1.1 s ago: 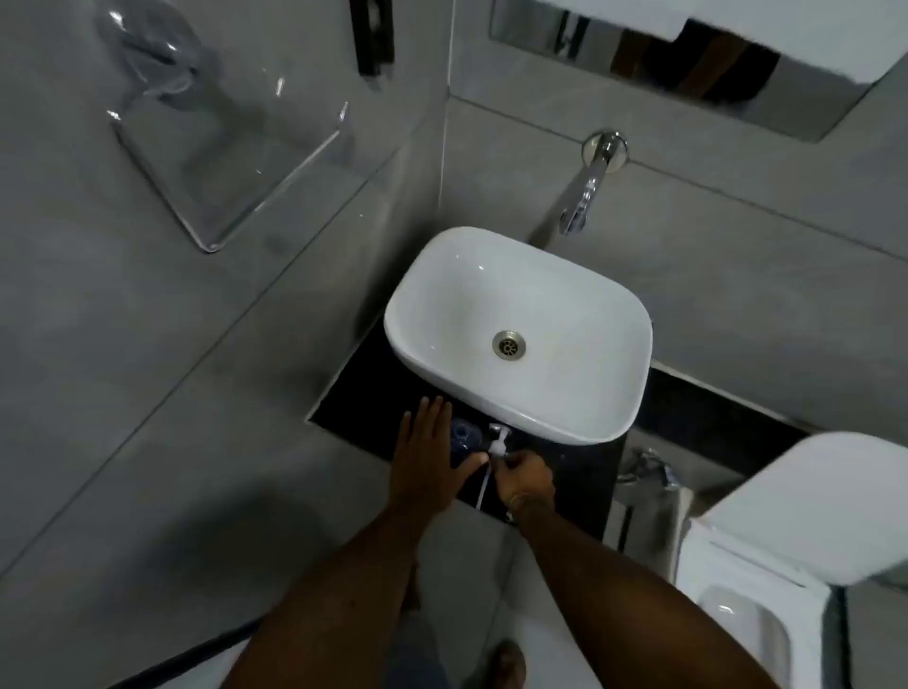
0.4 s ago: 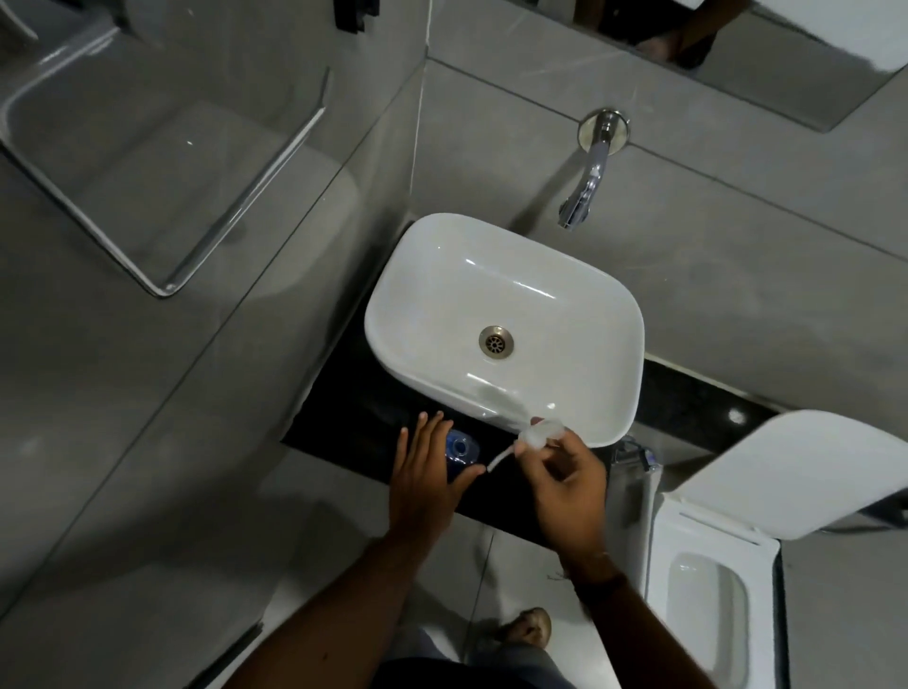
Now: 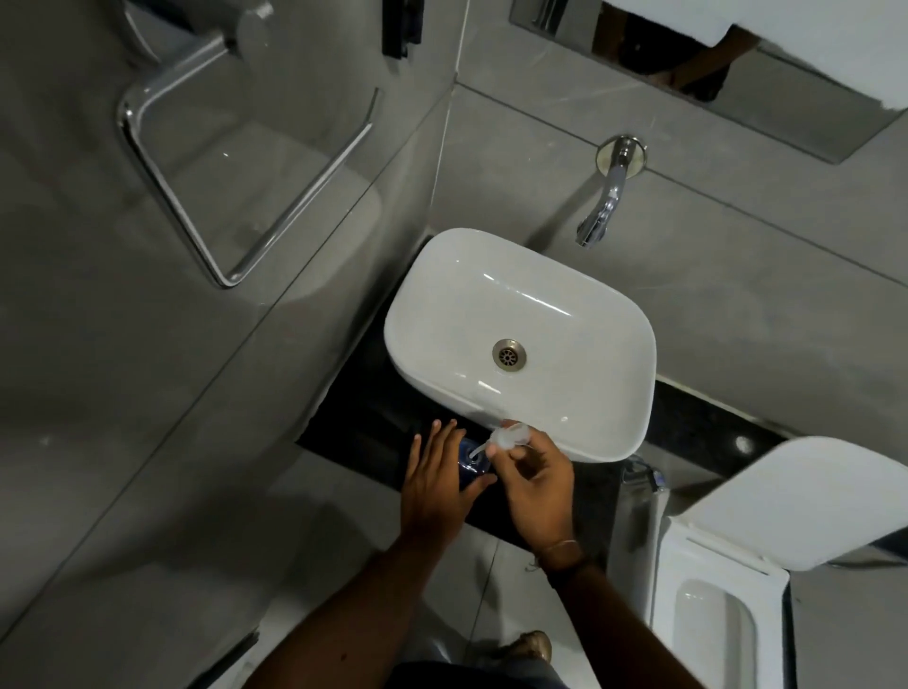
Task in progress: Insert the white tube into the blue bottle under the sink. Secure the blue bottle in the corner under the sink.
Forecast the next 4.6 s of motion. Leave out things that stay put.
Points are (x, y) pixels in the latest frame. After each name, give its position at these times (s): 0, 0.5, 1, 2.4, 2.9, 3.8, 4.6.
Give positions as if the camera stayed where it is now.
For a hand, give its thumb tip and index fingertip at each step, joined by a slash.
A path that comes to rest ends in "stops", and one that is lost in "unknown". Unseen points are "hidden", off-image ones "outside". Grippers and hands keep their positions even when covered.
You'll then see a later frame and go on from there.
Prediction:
white pump dispenser with tube: (502, 439) (477, 448) (478, 452) (475, 453) (475, 454) (476, 454) (359, 403)
blue bottle: (472, 459) (471, 458) (472, 461) (474, 460) (473, 461) (473, 465) (361, 414)
left hand: (492, 466)/(458, 430) (469, 470)/(459, 432) (488, 468)/(460, 432) (474, 468)/(458, 427) (466, 476)/(458, 429) (489, 474)/(458, 426) (373, 418)/(345, 379)
right hand: (494, 451)/(501, 429) (466, 480)/(483, 476) (474, 495)/(484, 443) (453, 476)/(487, 442) (466, 474)/(473, 444) (490, 463)/(475, 465) (379, 414)/(370, 415)

